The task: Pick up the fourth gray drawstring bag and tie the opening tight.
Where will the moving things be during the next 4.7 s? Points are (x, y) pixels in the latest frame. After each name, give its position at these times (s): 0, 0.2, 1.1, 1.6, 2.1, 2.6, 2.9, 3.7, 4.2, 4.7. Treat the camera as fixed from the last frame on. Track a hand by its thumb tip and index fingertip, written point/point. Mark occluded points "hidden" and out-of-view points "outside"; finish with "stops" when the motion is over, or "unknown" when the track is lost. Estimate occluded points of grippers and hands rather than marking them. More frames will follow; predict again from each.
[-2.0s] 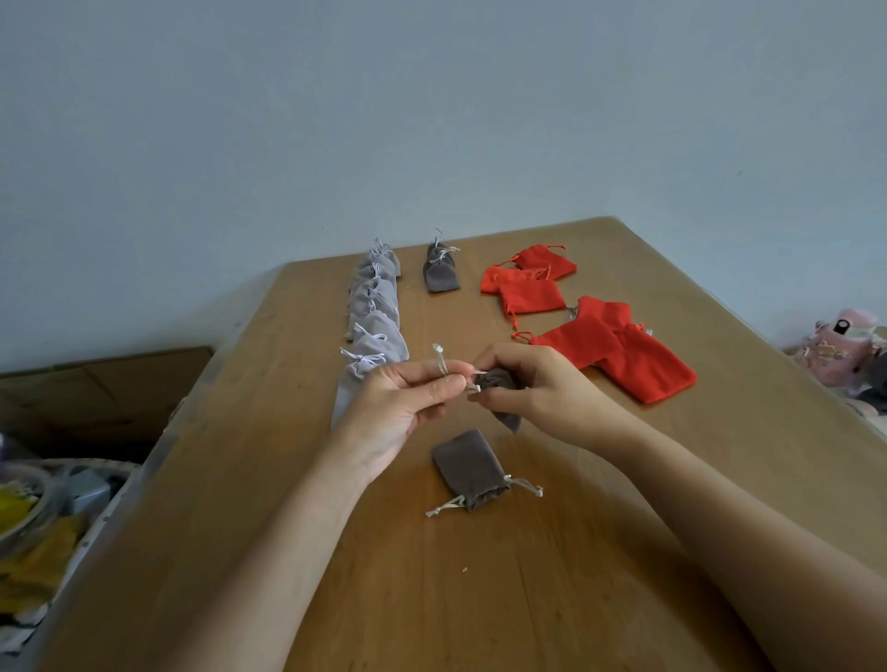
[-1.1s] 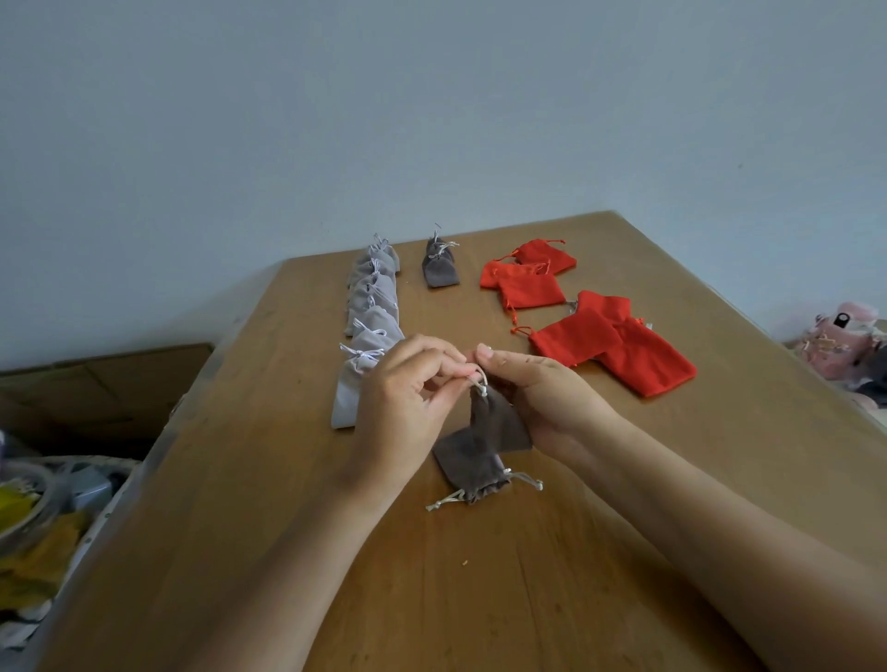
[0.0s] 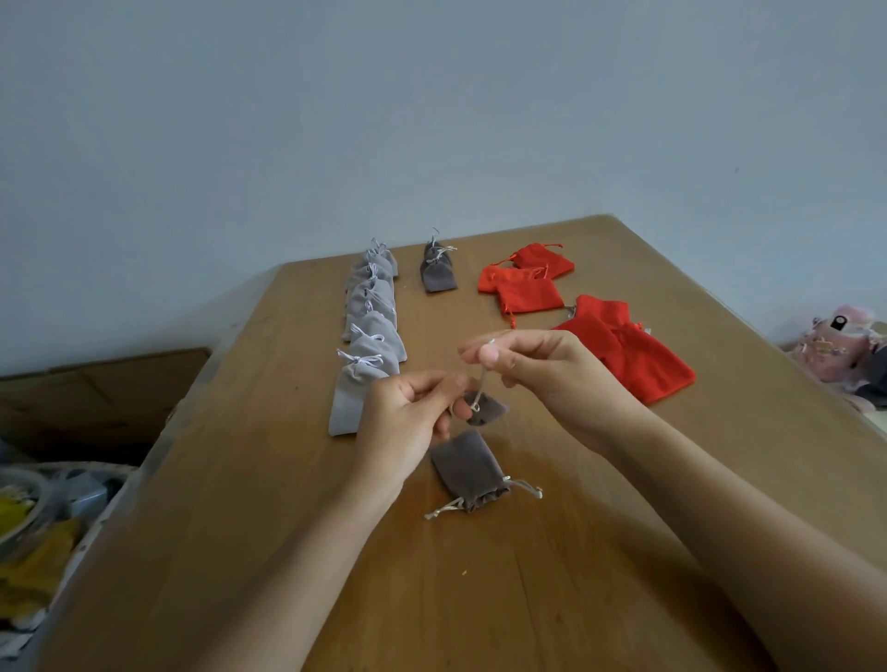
dark gray drawstring bag: (485, 409) (511, 431) (495, 410) (500, 425) (505, 423) hidden hidden (468, 388) (498, 431) (454, 466)
left hand: (465, 370)/(476, 383) (487, 393)/(500, 413) (460, 385)/(461, 393) (462, 388)/(459, 393) (468, 397)/(456, 404) (452, 394)/(440, 401) (442, 387)/(441, 390) (448, 409)/(393, 396) (462, 419)/(414, 404) (440, 377)/(443, 380)
right hand: (484, 352)/(470, 361) (466, 377)/(453, 378) (464, 384)/(462, 386) (482, 376)/(477, 374) (472, 403)/(460, 392) (463, 385)/(481, 396) (455, 390)/(461, 387) (459, 373)/(453, 374) (462, 410)/(471, 419) (451, 408)/(444, 416)

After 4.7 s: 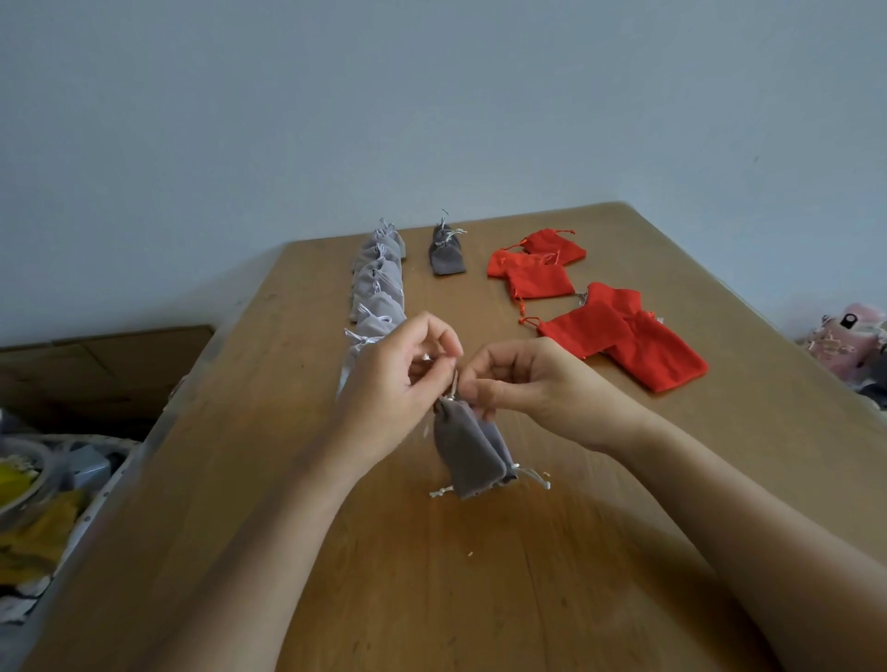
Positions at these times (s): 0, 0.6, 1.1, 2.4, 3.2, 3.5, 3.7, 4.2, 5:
dark gray drawstring bag: (464, 446) (489, 399) (493, 403) (489, 418) (486, 432) (487, 432) (487, 419) (483, 390) (494, 384)
left hand: (452, 357)/(456, 359) (418, 325)/(412, 337) (471, 354)/(477, 349) (484, 354)/(476, 370) (481, 384)/(484, 398) (486, 377)/(484, 405) (457, 362)/(470, 395) (453, 365)/(449, 367) (456, 375)/(464, 378)
right hand: (463, 387)/(455, 396) (479, 346)/(472, 366) (478, 358)/(474, 354) (485, 356)/(482, 345) (471, 370)/(463, 363) (479, 361)/(468, 366) (469, 378)/(453, 366) (474, 362)/(476, 362) (487, 373)/(496, 373)

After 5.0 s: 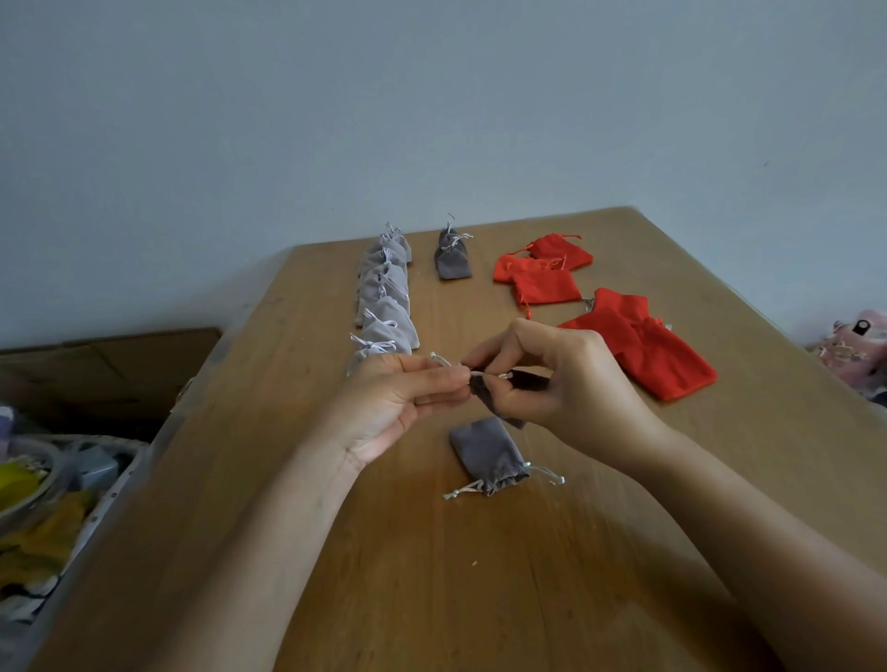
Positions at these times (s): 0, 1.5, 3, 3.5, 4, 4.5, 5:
dark gray drawstring bag: (499, 392) (500, 462) (486, 345) (488, 287) (470, 305) (472, 340) (449, 415)
left hand: (461, 382)/(469, 386) (500, 391)/(497, 385) (467, 346)/(475, 354) (471, 342)/(470, 356) (473, 360)/(471, 378) (474, 361)/(466, 384) (469, 371)/(464, 356)
right hand: (492, 381)/(502, 381) (504, 403)/(500, 403) (491, 360)/(491, 346) (504, 342)/(512, 341) (503, 351)/(510, 345) (504, 367)/(507, 366) (477, 393)/(478, 387)

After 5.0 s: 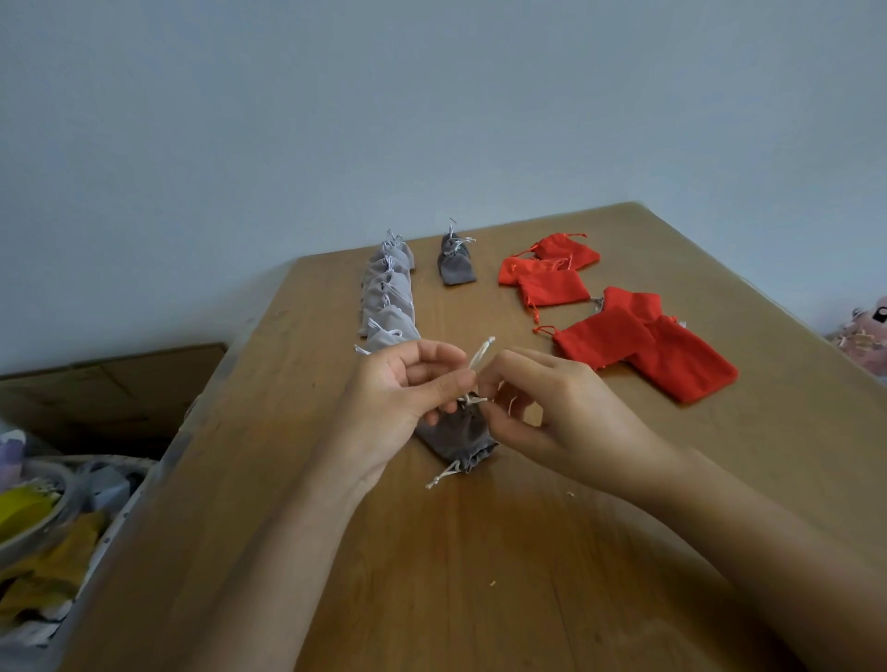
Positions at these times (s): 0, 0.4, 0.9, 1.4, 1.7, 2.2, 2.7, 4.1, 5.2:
dark gray drawstring bag: (459, 428) (472, 465) (470, 471) (466, 479) (477, 479) (489, 440) (498, 356) (490, 327) (463, 308)
left hand: (478, 382)/(472, 366) (479, 396)/(475, 416) (480, 425)/(452, 442) (478, 441)/(465, 441) (482, 440)/(472, 436) (472, 405)/(458, 420) (482, 372)/(481, 393) (483, 385)/(494, 388) (482, 364)/(499, 377)
right hand: (487, 404)/(488, 398) (485, 410)/(484, 406) (473, 415)/(473, 413) (476, 426)/(470, 422) (481, 428)/(470, 426) (482, 420)/(470, 404) (490, 379)/(487, 382) (493, 381)/(486, 392) (493, 372)/(486, 356)

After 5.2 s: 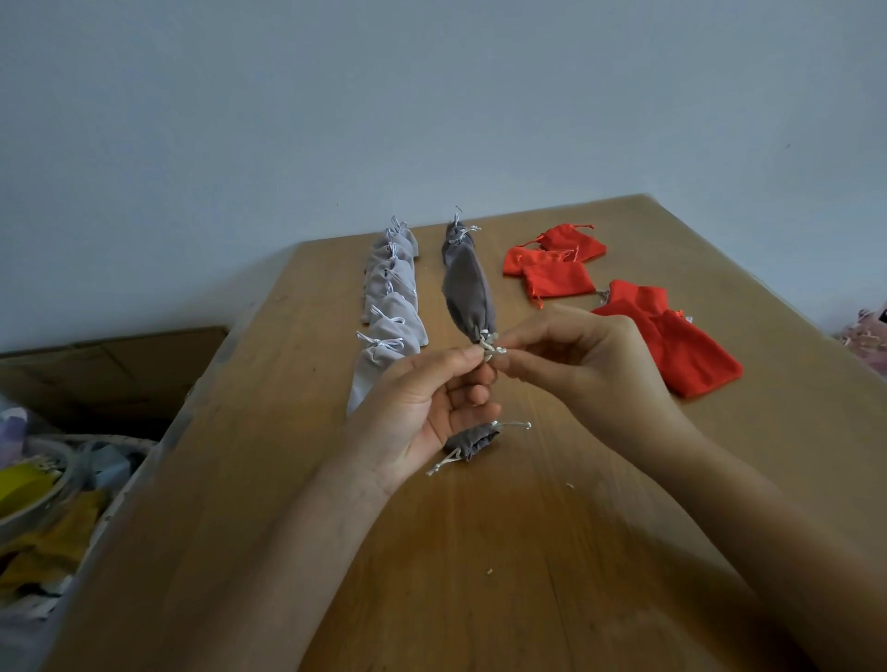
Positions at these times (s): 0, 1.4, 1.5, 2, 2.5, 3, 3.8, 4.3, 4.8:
dark gray drawstring bag: (468, 295) (472, 320) (476, 322) (480, 336) (480, 318) (490, 306) hidden hidden (519, 358)
left hand: (485, 353)/(502, 367) (485, 371)/(488, 382) (490, 382)/(483, 385) (495, 399)/(481, 404) (502, 365)/(500, 386) (489, 343)/(481, 351) (512, 376)/(494, 390) (507, 376)/(489, 397) (520, 383)/(510, 397)
right hand: (497, 361)/(490, 345) (487, 370)/(485, 363) (488, 371)/(485, 365) (499, 390)/(495, 387) (506, 364)/(502, 365) (510, 346)/(507, 359) (522, 383)/(517, 381) (524, 388)/(517, 387) (538, 380)/(522, 390)

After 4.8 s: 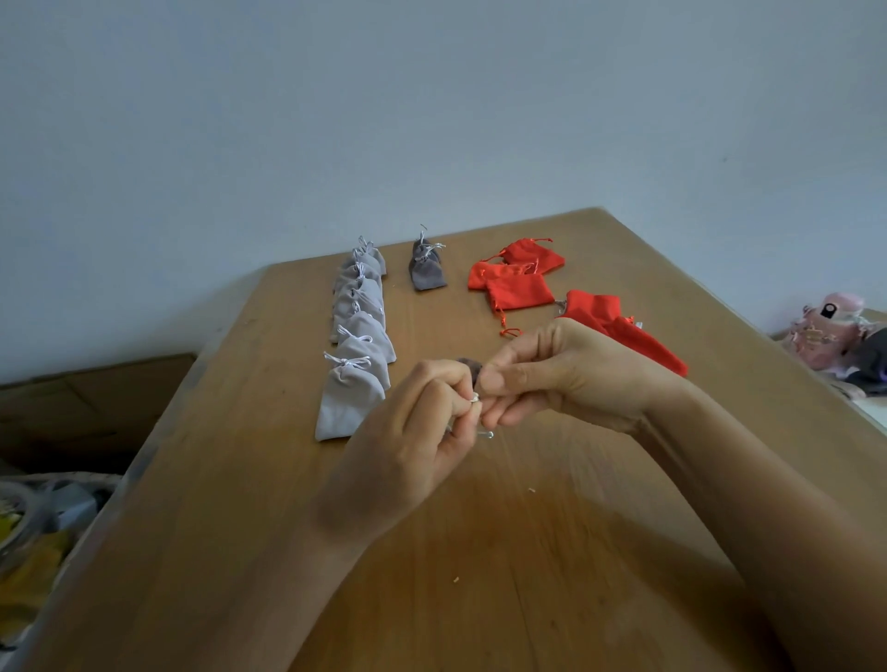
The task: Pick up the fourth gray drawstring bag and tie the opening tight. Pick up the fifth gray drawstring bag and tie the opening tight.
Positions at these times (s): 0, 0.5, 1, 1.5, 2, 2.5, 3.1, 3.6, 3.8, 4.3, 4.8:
dark gray drawstring bag: (470, 371) (480, 374) (455, 373) (465, 363) (469, 391) (464, 377) (479, 368) (478, 398) (441, 342) (429, 275) (430, 287)
left hand: (472, 395)/(463, 409) (490, 405)/(489, 421) (452, 379)/(441, 394) (478, 389)/(475, 403) (472, 386)/(470, 406) (467, 375)/(472, 394) (453, 359)/(446, 337) (459, 393)/(463, 388) (422, 336)/(424, 339) (410, 278)/(414, 278) (408, 293)/(411, 292)
right hand: (488, 391)/(475, 401) (504, 409)/(502, 413) (456, 380)/(458, 394) (485, 403)/(494, 399) (477, 393)/(483, 391) (474, 373)/(480, 368) (489, 344)/(489, 357) (489, 347)/(488, 365) (515, 329)/(521, 326) (504, 320)/(508, 318) (504, 321)/(506, 313)

